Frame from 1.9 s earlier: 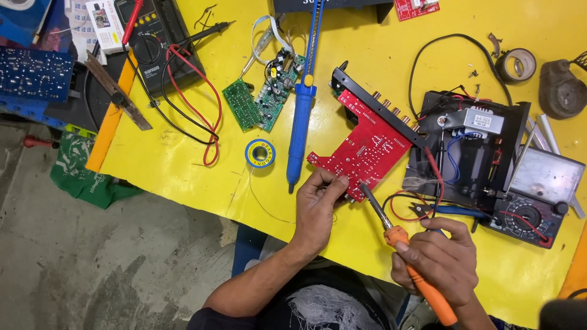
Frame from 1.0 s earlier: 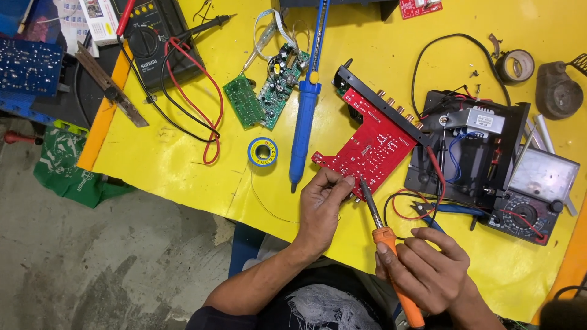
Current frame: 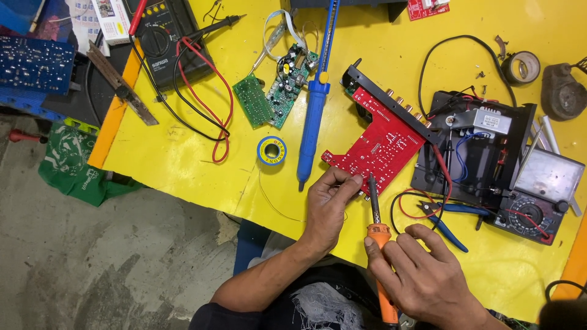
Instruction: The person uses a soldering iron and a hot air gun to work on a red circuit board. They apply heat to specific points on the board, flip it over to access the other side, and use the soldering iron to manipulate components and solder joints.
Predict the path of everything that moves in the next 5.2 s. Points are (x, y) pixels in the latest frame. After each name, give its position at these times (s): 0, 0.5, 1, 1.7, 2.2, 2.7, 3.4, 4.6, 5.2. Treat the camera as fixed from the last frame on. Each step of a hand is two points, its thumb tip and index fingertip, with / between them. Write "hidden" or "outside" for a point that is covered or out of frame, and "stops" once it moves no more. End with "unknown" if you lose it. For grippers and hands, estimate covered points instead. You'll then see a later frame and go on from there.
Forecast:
orange soldering iron: (380, 243) (448, 199) (441, 109) (421, 206) (456, 220) (436, 233) (425, 234) (414, 237) (414, 236)
thin solder wire: (281, 214) (281, 214) (281, 214) (300, 220) (280, 215) (276, 211) (279, 211) (287, 209) (294, 208)
left hand: (359, 179)/(353, 188) (359, 179)/(355, 185) (378, 185)/(374, 192) (394, 218)/(391, 221) (364, 185)/(358, 179) (360, 178)/(356, 172) stops
right hand: (368, 246)/(373, 250) (422, 204)/(429, 198) (414, 130)/(424, 107) (404, 224)/(408, 213) (449, 233)/(454, 213) (431, 234)/(435, 222) (421, 235)/(428, 227) (408, 243)/(420, 232) (412, 243)/(422, 232)

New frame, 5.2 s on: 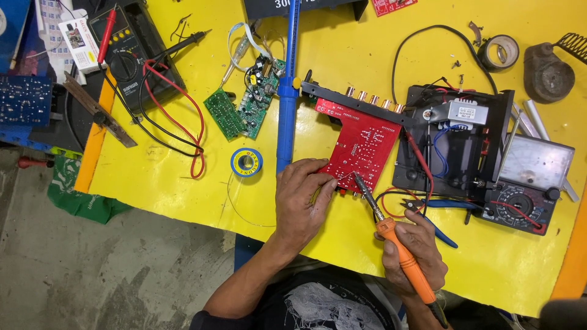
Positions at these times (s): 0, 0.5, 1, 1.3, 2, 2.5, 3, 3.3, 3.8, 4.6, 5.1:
orange soldering iron: (393, 237) (394, 237) (395, 236) (401, 239) (449, 199) (462, 207) (452, 211) (459, 215) (424, 120) (442, 73) (436, 72)
large red circuit board: (358, 143) (358, 143) (358, 143) (358, 143) (363, 141) (354, 137) (356, 138) (358, 132) (369, 123) (363, 109) (356, 104)
thin solder wire: (253, 224) (254, 222) (256, 223) (261, 225) (330, 268) stops
left hand: (336, 183)/(332, 174) (336, 183)/(332, 176) (337, 183)/(333, 176) (335, 183)/(330, 174) (379, 199)/(343, 148) (358, 194)/(363, 160) (360, 195)/(356, 161) (352, 194)/(355, 159) (356, 178)/(355, 130) (363, 122)/(328, 67) (354, 105)/(298, 62)
right hand: (391, 244)/(400, 233) (392, 244)/(401, 232) (392, 244)/(401, 231) (400, 247)/(409, 235) (423, 206)/(436, 190) (441, 215)/(449, 200) (436, 222)/(444, 206) (441, 225)/(453, 212) (389, 147)/(411, 132) (409, 87)/(418, 68) (405, 87)/(413, 69)

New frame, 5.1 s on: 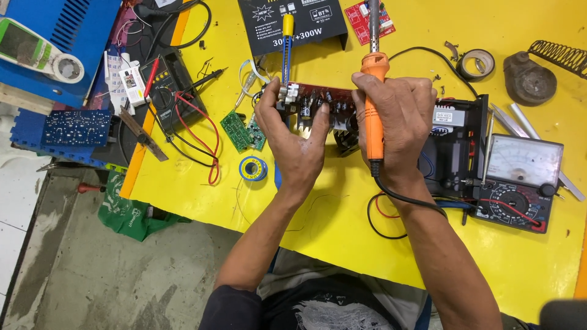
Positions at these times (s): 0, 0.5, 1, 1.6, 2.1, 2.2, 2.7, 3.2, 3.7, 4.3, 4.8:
orange soldering iron: (374, 75) (367, 78) (366, 83) (363, 147) (371, 179) (371, 182) (387, 199) (391, 210) (387, 210) (421, 220) outside
large red circuit board: (330, 110) (327, 111) (326, 116) (339, 137) (345, 155) stops
thin solder wire: (292, 229) (292, 229) (292, 229) (292, 229) (248, 220) (242, 213) (239, 196) (243, 201) (245, 203) (244, 205) (247, 216)
left hand: (322, 108)/(275, 79) (319, 107)/(279, 88) (318, 113)/(279, 98) (311, 176)/(279, 140) (308, 219)/(310, 213) (305, 221)/(310, 208) (310, 182)/(307, 177) (318, 180)/(313, 172) (317, 179)/(312, 171) (305, 180)/(301, 173) (301, 216)/(297, 195)
right hand: (356, 90)/(354, 74) (351, 92)/(347, 80) (351, 98)/(345, 88) (359, 157)/(347, 162) (371, 187)/(362, 188) (367, 191)/(362, 188) (380, 215)/(384, 201) (392, 208)/(393, 204) (387, 207)/(387, 204) (428, 220)/(431, 215) outside

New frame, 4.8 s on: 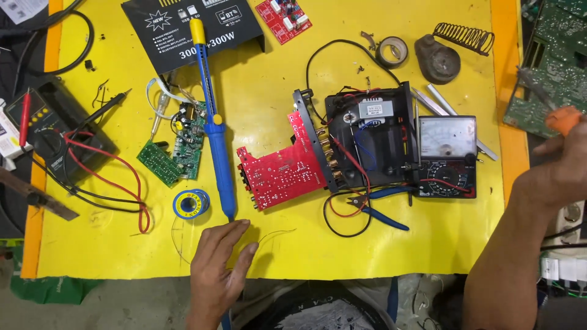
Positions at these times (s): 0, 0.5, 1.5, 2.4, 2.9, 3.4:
orange soldering iron: (564, 119) (532, 70) (548, 71) (509, 63) stops
large red circuit board: (289, 167) (289, 167) (289, 167) (284, 155) (277, 161) (277, 161)
analog multimeter: (448, 157) (448, 157) (448, 157) (449, 158) (451, 181) (478, 200)
red and black test leads: (349, 209) (349, 209) (349, 209) (349, 209) (353, 208) (372, 215)
left hand: (257, 246)/(247, 224) (274, 239)/(269, 223) (315, 203)/(294, 147) (298, 189)/(277, 137) (349, 188)/(371, 171) (365, 189)/(375, 180)
right hand: (577, 126)/(551, 123) (553, 69)/(527, 81) (570, 72)/(546, 73) (441, 151)/(482, 129) (446, 195)/(492, 179) (492, 224)/(503, 200)

